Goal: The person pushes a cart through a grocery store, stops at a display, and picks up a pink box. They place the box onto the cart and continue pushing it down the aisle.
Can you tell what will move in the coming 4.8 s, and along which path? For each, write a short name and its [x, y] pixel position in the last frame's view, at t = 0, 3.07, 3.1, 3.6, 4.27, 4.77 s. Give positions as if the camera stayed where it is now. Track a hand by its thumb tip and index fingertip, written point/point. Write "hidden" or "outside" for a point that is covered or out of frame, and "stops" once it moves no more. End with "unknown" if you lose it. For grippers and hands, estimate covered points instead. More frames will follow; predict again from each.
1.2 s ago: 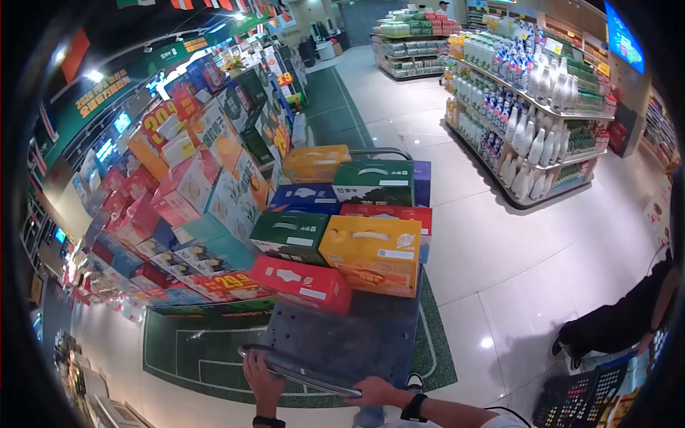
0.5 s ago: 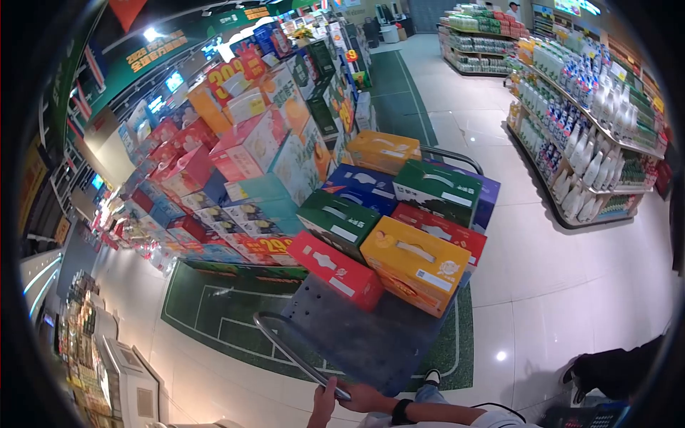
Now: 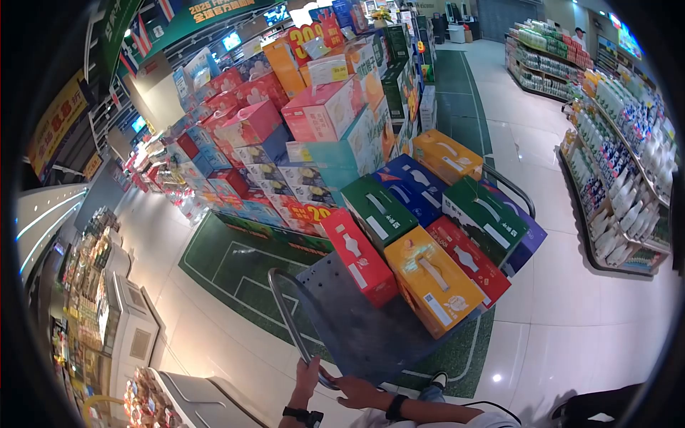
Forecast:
blue platform cart loaded with gift boxes: [394, 267] [438, 258] [439, 254] [416, 247] [400, 255] [405, 250]
left hand: [317, 357]/[318, 360] [286, 354]/[290, 365] [286, 354]/[290, 365] [276, 321]/[274, 330] [263, 293]/[252, 301] [277, 340]/[266, 341]
right hand: [339, 399]/[334, 382] [520, 212]/[522, 214] [520, 212]/[522, 214] [522, 226]/[527, 232] [521, 244]/[526, 250] [512, 252]/[518, 259]

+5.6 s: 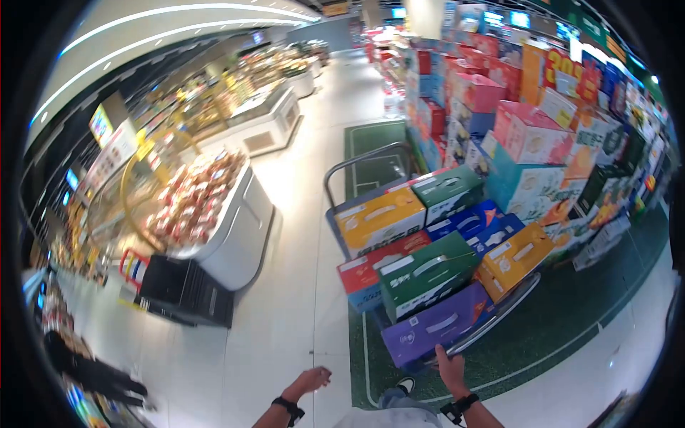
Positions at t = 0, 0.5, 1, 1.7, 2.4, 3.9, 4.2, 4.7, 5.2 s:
blue platform cart loaded with gift boxes: [430, 262] [419, 288] [425, 289] [452, 277] [463, 263] [464, 258] [469, 261] [474, 270] [486, 301]
left hand: [327, 374]/[328, 376] outside outside [468, 326]/[462, 330] [451, 336]/[449, 347] [426, 328]/[421, 336] [425, 325]/[419, 335] [439, 340]/[428, 349] [462, 378]/[453, 386]
right hand: [439, 347]/[437, 351] [436, 340]/[438, 341] [435, 349]/[433, 347] [531, 279]/[529, 275] [528, 281]/[527, 281] [525, 281]/[521, 288] [525, 280]/[522, 287] [528, 283]/[524, 290] [544, 310]/[540, 314]

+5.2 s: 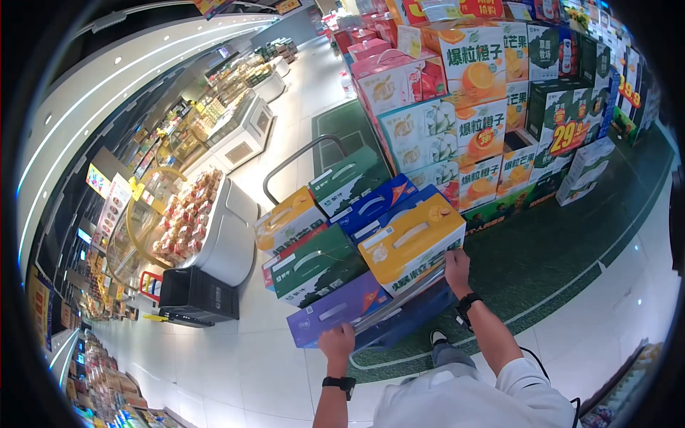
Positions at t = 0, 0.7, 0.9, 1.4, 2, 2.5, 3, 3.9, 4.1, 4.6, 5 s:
blue platform cart loaded with gift boxes: [355, 248] [373, 273] [373, 277] [370, 292] [350, 290] [327, 277] [305, 260] [285, 224] [282, 217] [280, 201] [272, 190]
left hand: [344, 323]/[343, 332] [375, 360]/[376, 368] [384, 368]/[385, 376] [401, 375]/[405, 382] [380, 357]/[385, 364] [348, 334]/[353, 341] [316, 310]/[321, 318] [277, 277]/[279, 285] [274, 271]/[276, 278] [268, 247]/[269, 254] [264, 229]/[265, 236]
right hand: [446, 253]/[446, 258] [484, 271]/[479, 281] [488, 274]/[483, 284] [477, 260]/[475, 270] [442, 243]/[441, 250] [414, 230]/[415, 236] [392, 221]/[393, 228] [357, 214]/[359, 220] [351, 211]/[351, 216] [348, 200]/[349, 205] [301, 204]/[312, 204]

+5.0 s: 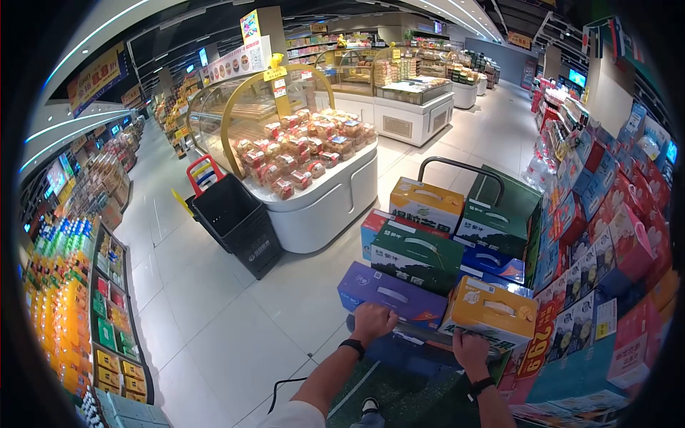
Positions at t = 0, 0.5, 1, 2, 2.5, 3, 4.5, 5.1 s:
blue platform cart loaded with gift boxes: [444, 278] [446, 259] [454, 246] [467, 214] [467, 205] [466, 190] [460, 159] [464, 160]
left hand: [392, 312]/[384, 318] [404, 286]/[395, 292] [408, 272]/[402, 277] [422, 231]/[416, 237] [427, 219]/[421, 226] [436, 202]/[430, 207] [452, 166]/[448, 170] [454, 164]/[451, 168]
right hand: [457, 333]/[464, 342] [455, 326]/[467, 322] [462, 310]/[472, 306] [464, 264]/[478, 262] [469, 254]/[479, 250] [477, 233]/[485, 229] [488, 189]/[492, 187] [489, 187]/[493, 186]

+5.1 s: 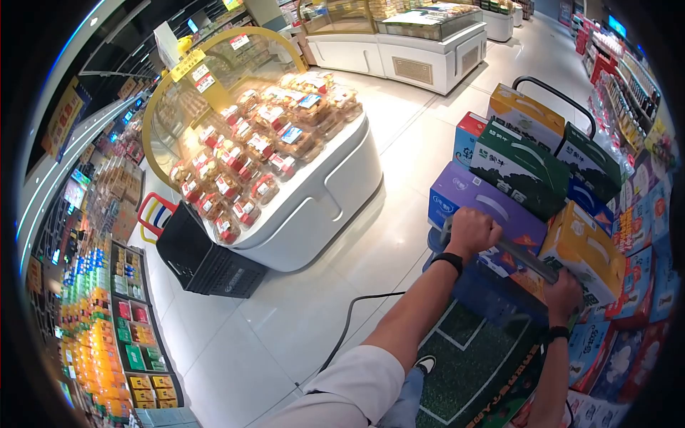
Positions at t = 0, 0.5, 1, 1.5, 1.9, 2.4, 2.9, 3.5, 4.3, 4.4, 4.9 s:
blue platform cart loaded with gift boxes: [519, 205] [536, 209] [543, 205] [542, 196] [543, 173] [542, 168] stops
left hand: [494, 224]/[485, 229] [502, 212]/[492, 217] [505, 204]/[496, 208] [507, 195]/[498, 199] [512, 171]/[505, 175] [512, 167]/[505, 172] [510, 169]/[504, 174] [509, 168]/[504, 174] [511, 165]/[505, 170] stops
right hand: [552, 275]/[560, 275] [550, 264]/[560, 264] [552, 257]/[560, 259] [553, 248]/[560, 248] [556, 223]/[564, 223] [555, 216]/[563, 218] [554, 220]/[562, 221] [555, 219]/[561, 219] [557, 213]/[562, 215] stops

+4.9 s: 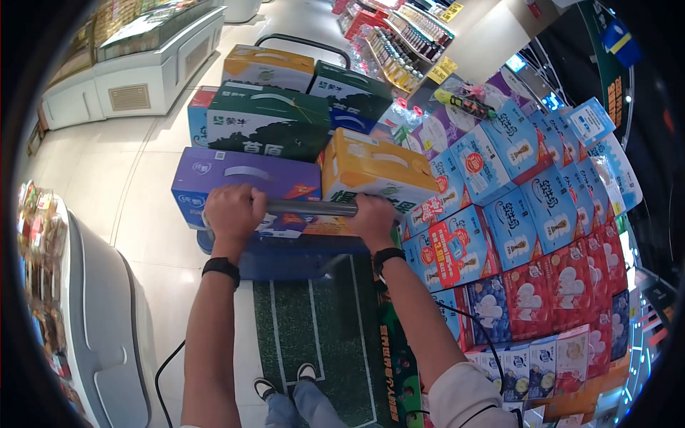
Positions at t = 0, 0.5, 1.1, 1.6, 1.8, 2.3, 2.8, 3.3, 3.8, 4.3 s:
blue platform cart loaded with gift boxes: [298, 166] [311, 155] [312, 154] [317, 148] [317, 145] [316, 138] [315, 135] [315, 130] [306, 124] [296, 106]
left hand: [253, 190]/[247, 200] [257, 180]/[251, 191] [262, 172]/[257, 181] [261, 165]/[256, 174] [260, 164]/[255, 174] [258, 159]/[254, 168] [257, 159]/[253, 170] [257, 153]/[253, 164] [257, 143]/[252, 153] [254, 126]/[250, 135]
right hand: [345, 211]/[357, 207] [349, 199]/[356, 197] [342, 185]/[350, 182] [335, 175]/[343, 172] [330, 174]/[340, 171] [332, 169]/[339, 166] [331, 169]/[338, 165] [332, 161]/[338, 157] [323, 150]/[332, 146] [317, 132]/[322, 128]

